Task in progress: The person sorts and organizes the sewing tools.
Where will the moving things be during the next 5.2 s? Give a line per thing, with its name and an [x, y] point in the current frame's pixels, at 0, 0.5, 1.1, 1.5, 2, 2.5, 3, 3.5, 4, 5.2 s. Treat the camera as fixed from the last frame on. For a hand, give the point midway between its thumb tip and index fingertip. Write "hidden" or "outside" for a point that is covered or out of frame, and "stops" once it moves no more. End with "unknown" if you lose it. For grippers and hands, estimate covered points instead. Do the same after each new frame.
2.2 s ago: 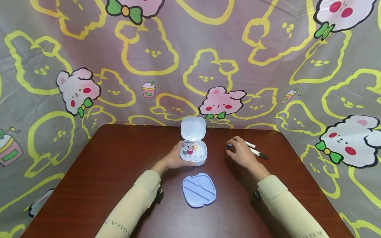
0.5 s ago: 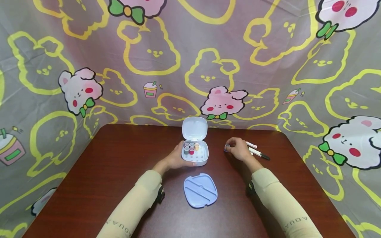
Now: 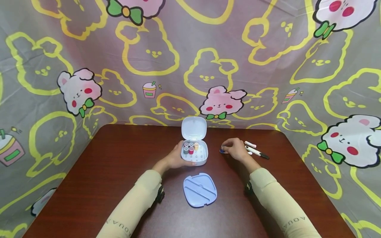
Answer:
dark blue thread spool: [222, 151] [216, 152] [210, 149] [205, 148] [201, 148] [198, 150] stops
right hand: [222, 147] [217, 148] [210, 146] [204, 145] [200, 145] [197, 147] [196, 148] stops

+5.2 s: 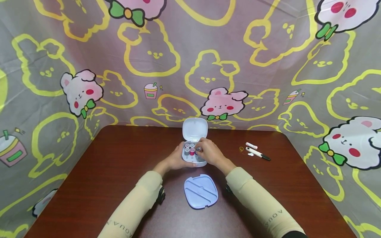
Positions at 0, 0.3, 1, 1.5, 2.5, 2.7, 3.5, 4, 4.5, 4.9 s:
blue plastic insert tray: [201, 192] [201, 192] [201, 192] [201, 192] [201, 192] [201, 192] [201, 194] [201, 190] [201, 174] [200, 158]
pale blue sewing box with hinged lid: [194, 153] [194, 153] [194, 153] [195, 153] [195, 153] [196, 153] [195, 153] [195, 153] [195, 148] [192, 140]
right hand: [195, 151] [195, 151] [195, 153] [198, 157] [195, 183] [196, 189] [194, 191] [196, 187] [196, 171] [196, 155]

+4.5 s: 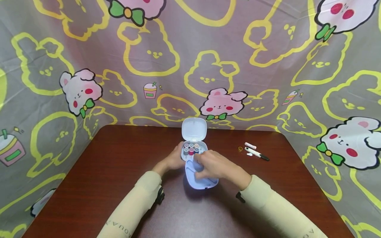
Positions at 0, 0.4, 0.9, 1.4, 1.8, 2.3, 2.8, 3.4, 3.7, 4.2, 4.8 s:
blue plastic insert tray: [201, 174] [199, 158] [196, 148] [194, 149] [193, 150] [194, 152] stops
pale blue sewing box with hinged lid: [194, 147] [191, 140] [194, 158] [193, 157] [194, 157] [194, 155] stops
right hand: [196, 171] [195, 154] [194, 143] [191, 145] [191, 147] [191, 149] [190, 149] [191, 151] [195, 147] [207, 129] [204, 126]

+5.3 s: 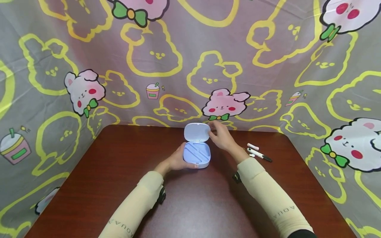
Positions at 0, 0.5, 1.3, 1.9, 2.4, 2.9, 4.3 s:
right hand: [207, 129] [208, 138] [206, 152] [206, 156] [202, 155] stops

